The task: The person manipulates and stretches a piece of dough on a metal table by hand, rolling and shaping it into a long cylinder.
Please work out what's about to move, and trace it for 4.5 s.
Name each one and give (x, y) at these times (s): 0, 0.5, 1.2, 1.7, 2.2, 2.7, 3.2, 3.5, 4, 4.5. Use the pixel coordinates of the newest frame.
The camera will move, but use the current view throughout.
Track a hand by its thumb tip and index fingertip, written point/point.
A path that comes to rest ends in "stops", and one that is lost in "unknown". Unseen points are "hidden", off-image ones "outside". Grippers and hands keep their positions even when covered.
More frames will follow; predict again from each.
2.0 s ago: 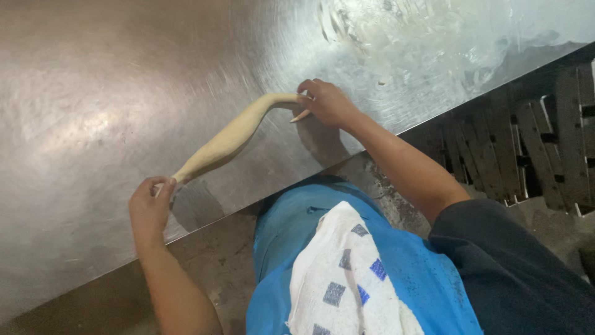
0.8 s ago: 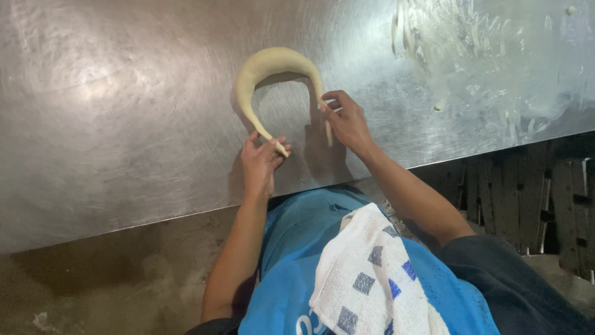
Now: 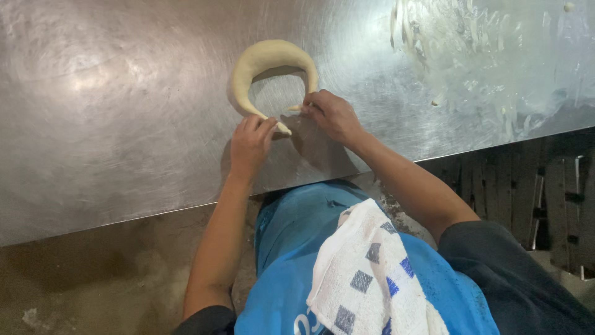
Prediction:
pale yellow dough piece: (270, 54) (273, 52) (279, 66) (276, 69) (273, 65) (271, 68) (277, 85) (271, 82) (272, 80) (265, 81)
left hand: (275, 128)/(273, 120) (290, 127)/(280, 108) (274, 134)/(274, 122) (277, 132)/(271, 121) (265, 106)/(262, 97) (268, 107)/(263, 99) (270, 119)/(274, 108) (285, 128)/(282, 116) (276, 114)/(273, 108) (265, 123)/(266, 112)
right hand: (305, 110)/(306, 104) (295, 112)/(292, 109) (301, 129)/(300, 119) (284, 109)/(280, 100) (287, 114)/(283, 104) (294, 129)/(291, 114) (295, 116)/(287, 106) (291, 122)/(292, 116) (279, 119)/(276, 118) (296, 122)/(297, 111)

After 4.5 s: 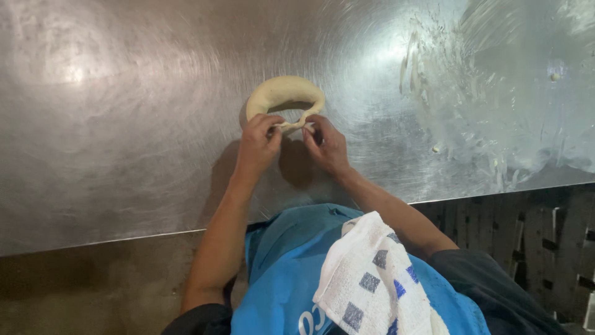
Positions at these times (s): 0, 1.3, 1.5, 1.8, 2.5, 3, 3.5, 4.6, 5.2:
pale yellow dough piece: (283, 90) (295, 100) (294, 97) (297, 95) (293, 93) (291, 96) (290, 97) (282, 100) (283, 103)
left hand: (278, 129)/(280, 119) (300, 147)/(299, 141) (300, 142)/(298, 128) (299, 142)/(295, 135) (290, 139)/(284, 125) (291, 150)/(285, 147) (285, 165)/(284, 139) (265, 96)/(263, 90) (263, 107)/(269, 97)
right hand: (306, 131)/(308, 121) (303, 133)/(305, 126) (307, 129)/(306, 130) (303, 138)/(304, 138) (303, 147)/(294, 137) (311, 143)/(303, 137) (299, 148)/(298, 125) (294, 92)/(296, 87) (298, 100)/(292, 91)

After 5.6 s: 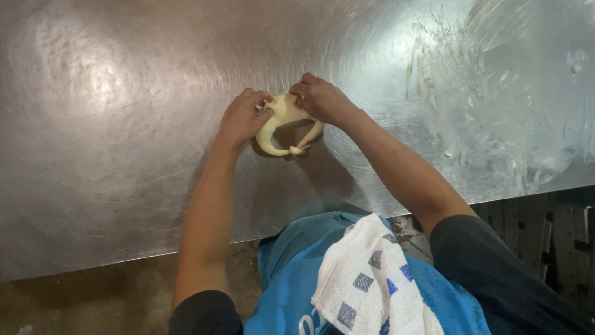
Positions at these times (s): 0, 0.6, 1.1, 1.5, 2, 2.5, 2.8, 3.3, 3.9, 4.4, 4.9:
pale yellow dough piece: (284, 110) (284, 110) (283, 109) (287, 110) (288, 112) (289, 110) (291, 112) (298, 118) (294, 116) (292, 117) (288, 117)
left hand: (271, 113)/(271, 102) (266, 124)/(260, 113) (285, 139)/(277, 122) (292, 144)/(280, 122) (295, 145)/(286, 126) (296, 146)/(290, 128) (272, 128)/(276, 113) (277, 109)/(305, 114) (285, 113)/(293, 102) (271, 121)/(269, 103) (272, 112)/(267, 106)
right hand: (297, 102)/(292, 93) (307, 111)/(303, 103) (295, 125)/(293, 116) (298, 135)/(295, 118) (300, 136)/(295, 126) (298, 136)/(294, 121) (299, 136)/(298, 125) (295, 132)/(303, 127) (295, 133)/(303, 127) (310, 116)/(311, 103) (300, 103)/(302, 99)

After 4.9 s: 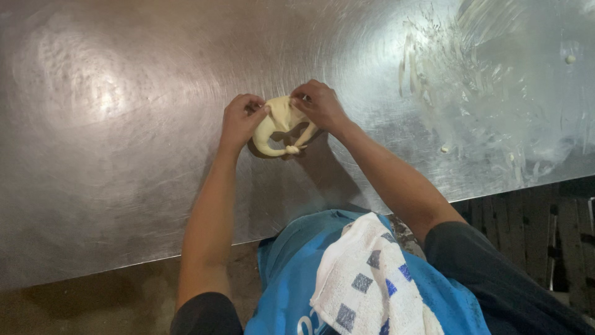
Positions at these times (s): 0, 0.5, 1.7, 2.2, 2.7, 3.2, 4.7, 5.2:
pale yellow dough piece: (283, 115) (286, 115) (280, 115) (279, 114) (281, 113) (278, 107) (269, 111) (275, 112)
left hand: (267, 111)/(261, 106) (256, 114)/(254, 109) (249, 140)/(247, 131) (241, 135)/(239, 128) (245, 135)/(244, 129) (299, 125)/(304, 114) (290, 134)/(289, 129) (292, 131)/(288, 127)
right hand: (294, 101)/(296, 97) (316, 104)/(317, 96) (271, 144)/(274, 138) (271, 142)/(275, 136) (278, 143)/(278, 136) (318, 121)/(316, 110) (308, 125)/(310, 119) (314, 124)/(313, 119)

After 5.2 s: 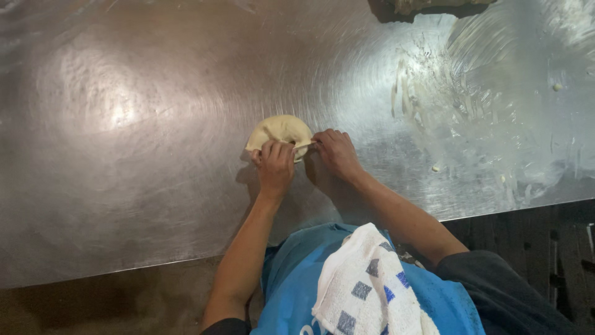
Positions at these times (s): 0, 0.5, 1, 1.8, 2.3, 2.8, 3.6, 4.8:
left hand: (295, 149)/(292, 145) (304, 148)/(302, 141) (307, 156)/(303, 146) (255, 150)/(251, 145) (269, 137)/(262, 123) (270, 138)/(262, 119) (282, 156)/(277, 140) (276, 164)/(277, 144)
right hand: (317, 143)/(316, 138) (317, 145)/(315, 137) (316, 152)/(316, 143) (322, 134)/(323, 126) (289, 129)/(286, 117) (290, 129)/(288, 115) (286, 153)/(285, 138) (295, 167)/(286, 148)

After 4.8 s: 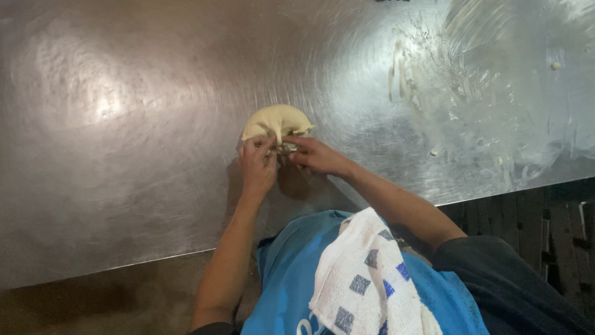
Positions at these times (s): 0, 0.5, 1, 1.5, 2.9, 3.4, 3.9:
left hand: (273, 155)/(273, 135) (262, 144)/(270, 124) (268, 147)/(272, 121) (262, 138)/(270, 126) (268, 157)/(274, 138) (272, 156)/(275, 139) (278, 161)/(281, 149)
right hand: (292, 158)/(283, 138) (283, 148)/(274, 126) (286, 148)/(279, 117) (284, 151)/(275, 124) (303, 159)/(287, 131) (303, 159)/(288, 137) (290, 150)/(282, 126)

